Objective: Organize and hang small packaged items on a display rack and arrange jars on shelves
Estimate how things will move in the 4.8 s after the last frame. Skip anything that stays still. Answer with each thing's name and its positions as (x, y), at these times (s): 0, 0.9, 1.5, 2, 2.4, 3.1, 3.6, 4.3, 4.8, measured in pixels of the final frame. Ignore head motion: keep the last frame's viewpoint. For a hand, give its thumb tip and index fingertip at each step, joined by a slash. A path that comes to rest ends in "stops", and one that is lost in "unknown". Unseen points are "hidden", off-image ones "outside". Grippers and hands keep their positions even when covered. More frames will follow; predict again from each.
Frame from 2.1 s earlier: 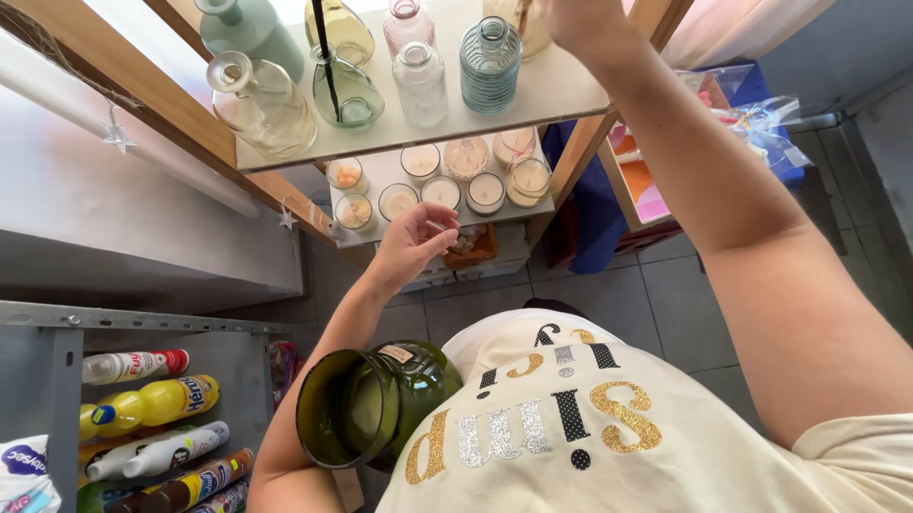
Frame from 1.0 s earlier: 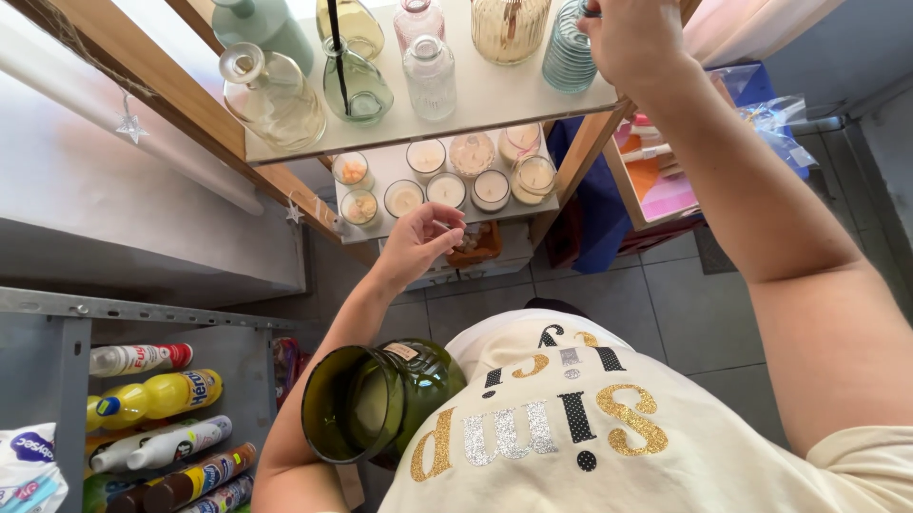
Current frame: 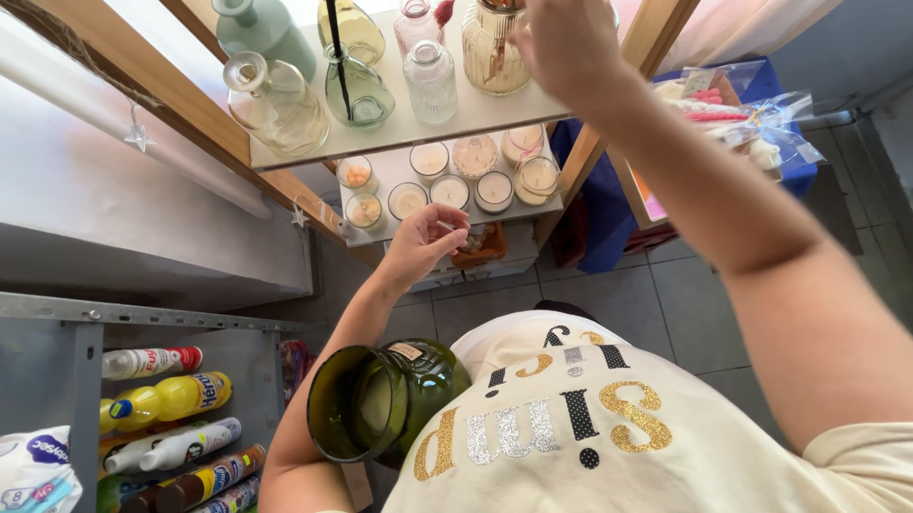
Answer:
dark green glass vase: (384, 400) (471, 359) (557, 361) (588, 379) (578, 388) (620, 359) (684, 373) (539, 306) (538, 251)
clear packet with earring card: hidden hidden hidden hidden hidden (713, 145) (705, 156) (658, 104) (686, 60)
left hand: (468, 234)/(466, 218) (584, 225)/(584, 211) (636, 214)/(633, 199) (628, 211)/(625, 197) (621, 213)/(613, 197) (712, 151)/(694, 127) (703, 119)/(693, 114) (645, 74)/(643, 66) (686, 14)/(684, 25)
right hand: (521, 32)/(533, 20) (612, 303)/(612, 289) (678, 274)/(675, 262) (697, 174)/(690, 172) (680, 155)/(673, 162) (743, 131)/(748, 144) (726, 125)/(721, 124) (690, 77)/(693, 77) (749, 26)/outside

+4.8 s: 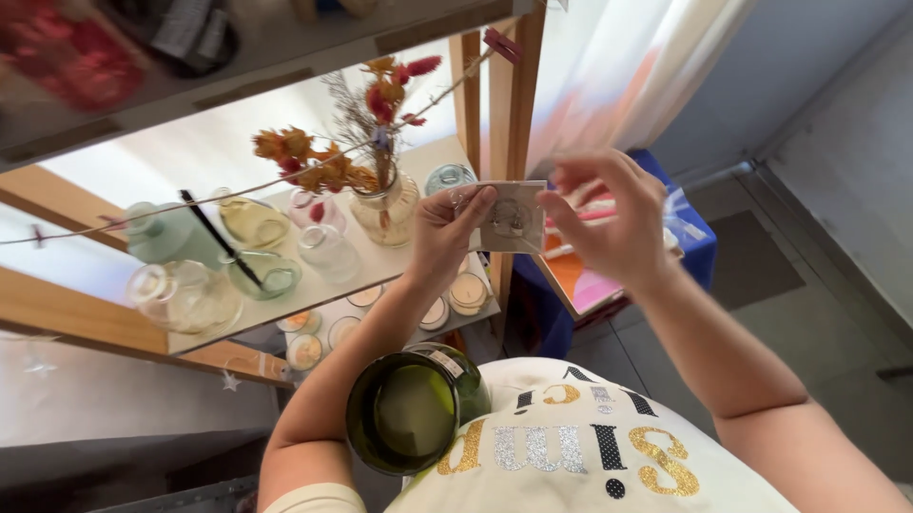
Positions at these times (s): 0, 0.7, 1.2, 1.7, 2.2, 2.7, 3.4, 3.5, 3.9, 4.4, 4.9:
dark green glass vase: (415, 406) (452, 415) (609, 274) (588, 261) (587, 263) (588, 253) stops
clear packet with earring card: (511, 217) (583, 238) (589, 303) (593, 343) (608, 343) (602, 333) (540, 243) (535, 221) (513, 188) (506, 118) (507, 119)
cardboard box of packaged goods: (599, 256) (599, 256) (599, 256) (599, 256) (597, 236) (600, 227) (596, 236) stops
left hand: (499, 184)/(502, 191) (575, 224)/(578, 220) (552, 324)/(557, 322) (581, 324)/(581, 326) (592, 324)/(595, 326) (592, 314)/(593, 314) (512, 233)/(519, 226) (502, 209)/(514, 198) (481, 168)/(496, 154) (468, 99)/(488, 86) (467, 105)/(486, 78)
right hand: (534, 200)/(552, 167) (508, 446)/(440, 351) (641, 266)/(644, 196) (592, 227)/(593, 196) (598, 279)/(587, 212) (599, 267)/(604, 200) (632, 160)/(632, 148) (615, 144)/(616, 135) (504, 69)/(510, 61) (525, 60)/(513, 53) (524, 50)/(521, 57)

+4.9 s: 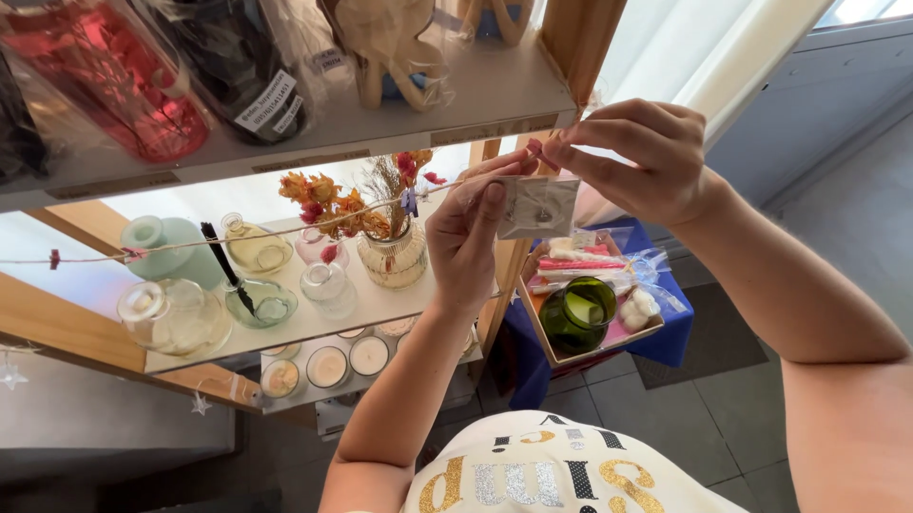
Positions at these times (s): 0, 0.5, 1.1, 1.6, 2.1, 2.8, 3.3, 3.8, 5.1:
clear packet with earring card: (538, 207) (532, 206) (532, 205) (535, 201) (530, 205) (532, 217) (522, 214) (523, 212) (414, 300)
pink clothespin: (538, 150) (537, 150) (541, 149) (582, 155) (565, 160) (542, 149) (537, 145) (539, 148) (544, 148)
blue clothespin: (409, 202) (409, 202) (409, 202) (409, 202) (409, 202) (409, 202) (409, 202) (409, 202) (429, 207)
left hand: (503, 189)/(523, 167) (494, 184)/(515, 167) (499, 184)/(516, 167) (502, 182)/(520, 165) (506, 190)/(523, 170) (517, 201)/(521, 177) (501, 191)/(511, 175) (504, 204)/(513, 182) (370, 296)/(377, 282)
right hand: (561, 148)/(557, 152) (553, 159)/(559, 154) (548, 152)/(536, 162) (589, 155)/(589, 142) (571, 172)/(575, 168) (556, 180)/(549, 158) (549, 156)/(541, 155) (551, 157)/(542, 159) (435, 197)/(438, 205)

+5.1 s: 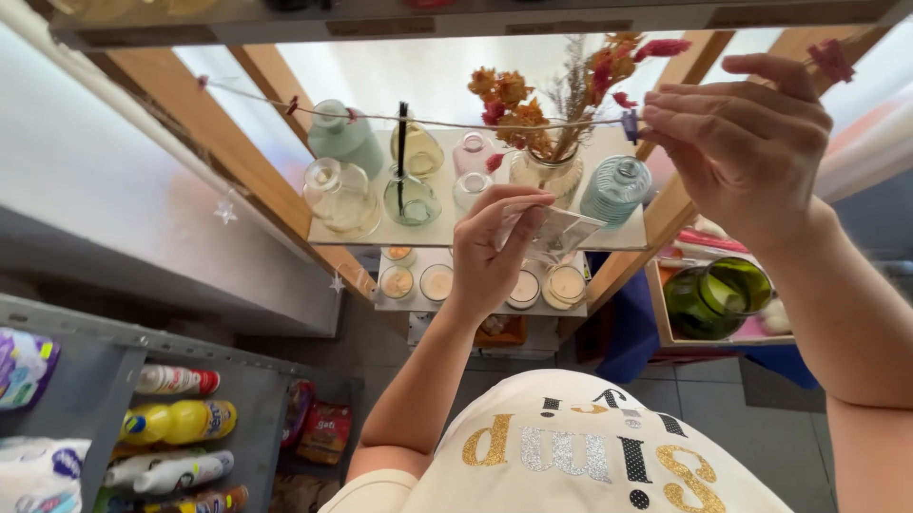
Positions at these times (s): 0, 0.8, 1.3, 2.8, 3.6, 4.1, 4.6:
clear packet with earring card: (562, 232) (676, 234) (709, 152) (726, 143) (702, 143) stops
blue clothespin: (631, 127) (608, 131) stops
left hand: (537, 211)/(549, 198) (700, 196)/(710, 170) (721, 114)/(713, 99) (724, 114)/(714, 117) (607, 253)/(596, 262) (544, 289)/(539, 292) (571, 292)/(567, 297)
right hand: (646, 114)/(646, 124) (691, 236)/(706, 216) (738, 154)/(756, 136) (826, 137)/(823, 111) (853, 272)/(856, 272) (805, 287)/(812, 282) (749, 304)/(745, 302)

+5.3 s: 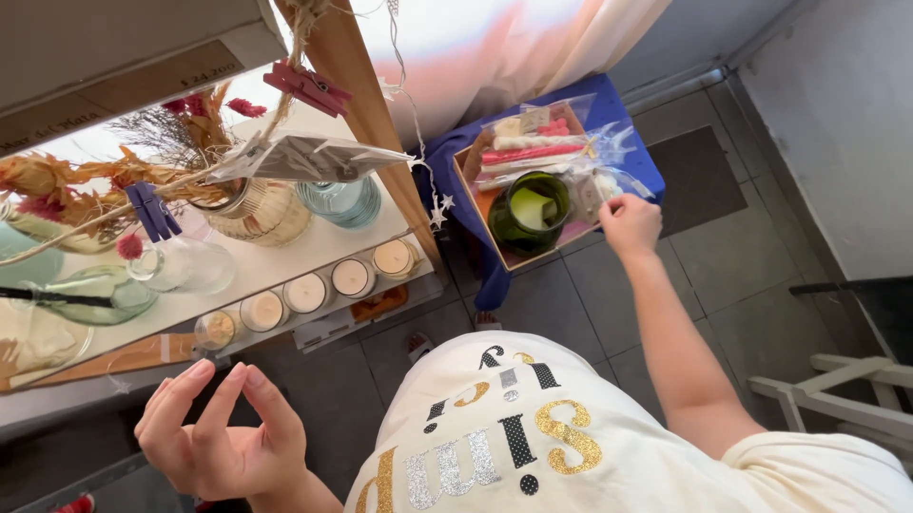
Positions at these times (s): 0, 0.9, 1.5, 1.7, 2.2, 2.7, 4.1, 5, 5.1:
clear packet with earring card: (588, 192) (389, 336) (256, 308) (165, 254) (156, 254) (295, 314) (230, 246) stops
blue clothespin: (153, 211) (153, 211) (153, 211) (141, 204) (234, 240) (325, 311) (215, 192) (257, 243) (238, 235)
left hand: (242, 369)/(238, 375) (370, 313)/(373, 307) (235, 289)/(236, 289) (173, 226)/(166, 241) (126, 235)/(135, 235) (277, 286)/(264, 291) (188, 189)/(183, 204) (186, 200)/(191, 211) (187, 202)/(191, 212)
right hand: (608, 206)/(607, 209) (438, 305)/(459, 314) (271, 262)/(259, 268) (137, 233)/(121, 244) (198, 259)/(199, 264) (327, 333)/(316, 313) (189, 216)/(202, 225) (231, 264)/(240, 264) (216, 262)/(223, 270)

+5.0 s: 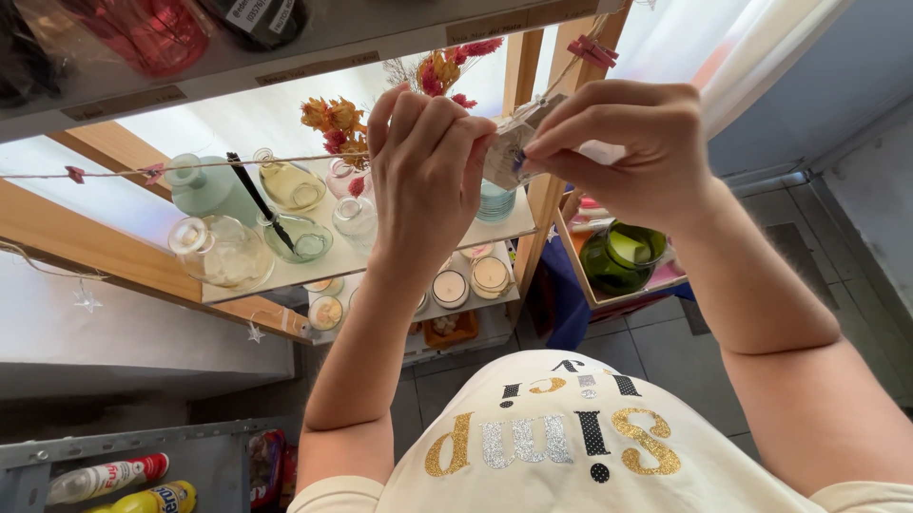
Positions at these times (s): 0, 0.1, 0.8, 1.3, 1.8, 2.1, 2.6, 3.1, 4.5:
clear packet with earring card: (506, 154) (505, 157) (511, 169) (507, 163) (532, 157) (523, 159) (513, 169) (505, 161) (499, 158)
blue clothespin: (519, 160) (513, 150) (502, 131) hidden hidden hidden (509, 147) (508, 136) (461, 145)
left hand: (489, 121)/(483, 132) (490, 122)/(485, 132) (498, 133)/(484, 145) (494, 129)/(486, 139) (505, 130)/(493, 142) (499, 134)/(489, 145) (494, 133)/(484, 144) (500, 133)/(486, 146) (445, 262)/(434, 263)
right hand: (524, 156)/(534, 154) (521, 149)/(525, 154) (505, 131)/(516, 132) (515, 172)/(527, 162) (595, 503)/(589, 507) (541, 192)/(542, 192) (518, 138)/(509, 135) (507, 143)/(504, 116) (701, 274)/(700, 274)

